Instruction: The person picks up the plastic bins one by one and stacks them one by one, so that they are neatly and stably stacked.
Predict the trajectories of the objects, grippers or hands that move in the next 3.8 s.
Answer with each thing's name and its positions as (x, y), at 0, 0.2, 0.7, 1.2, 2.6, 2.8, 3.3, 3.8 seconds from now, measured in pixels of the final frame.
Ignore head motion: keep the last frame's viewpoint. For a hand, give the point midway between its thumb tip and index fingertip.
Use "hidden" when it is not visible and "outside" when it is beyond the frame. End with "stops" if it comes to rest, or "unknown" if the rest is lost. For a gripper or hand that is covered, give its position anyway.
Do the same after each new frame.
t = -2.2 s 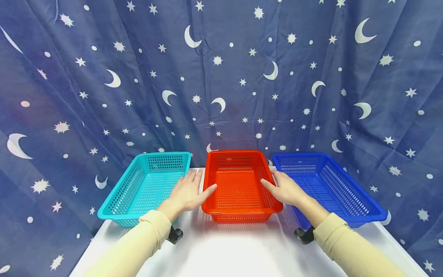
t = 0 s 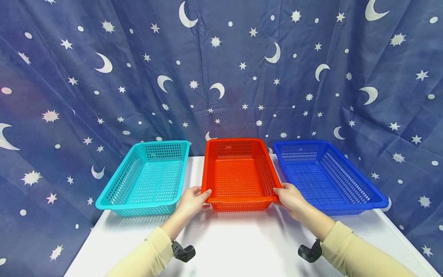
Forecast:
red plastic basket: (238, 175) (238, 175) (238, 175) (238, 175) (227, 161) (225, 159) (217, 154) (205, 151)
left hand: (208, 191) (207, 191) (205, 188) (202, 192) (191, 173) (188, 170) (178, 165) (166, 163)
right hand: (273, 190) (273, 191) (275, 187) (275, 189) (266, 171) (263, 168) (254, 164) (242, 161)

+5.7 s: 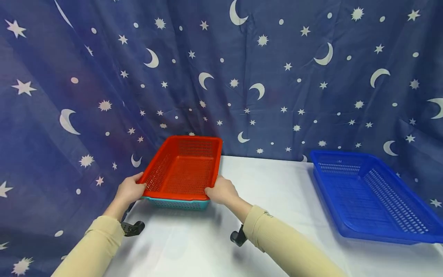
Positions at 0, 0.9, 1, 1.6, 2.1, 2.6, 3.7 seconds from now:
red plastic basket: (186, 169) (236, 175) (243, 175) (264, 179) (262, 179) (266, 180) (266, 180)
turquoise plastic basket: (177, 203) (234, 212) (241, 213) (265, 218) (266, 218) stops
left hand: (144, 178) (199, 183) (205, 183) (226, 185) (226, 187) (245, 177) (319, 205)
right hand: (211, 185) (270, 193) (276, 195) (297, 199) (297, 196) (316, 199) (371, 207)

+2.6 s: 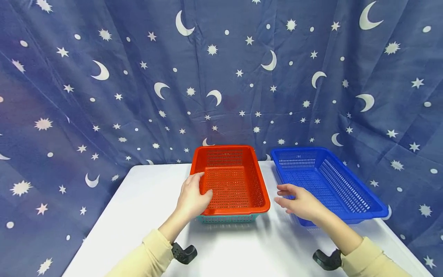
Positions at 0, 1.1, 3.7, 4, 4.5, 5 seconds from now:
left hand: (207, 181) (275, 199) (289, 199) (291, 199) (293, 206) (292, 201)
right hand: (274, 194) (320, 193) (370, 201) stops

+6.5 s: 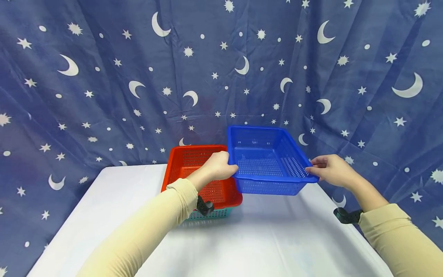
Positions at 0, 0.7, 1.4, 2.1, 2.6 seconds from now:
blue plastic basket: (267, 160) (241, 152) (216, 154) (202, 157) (201, 172)
left hand: (234, 165) (204, 159) (173, 161) (161, 169) (164, 183)
right hand: (307, 168) (280, 162) (255, 160) (241, 163) (238, 178)

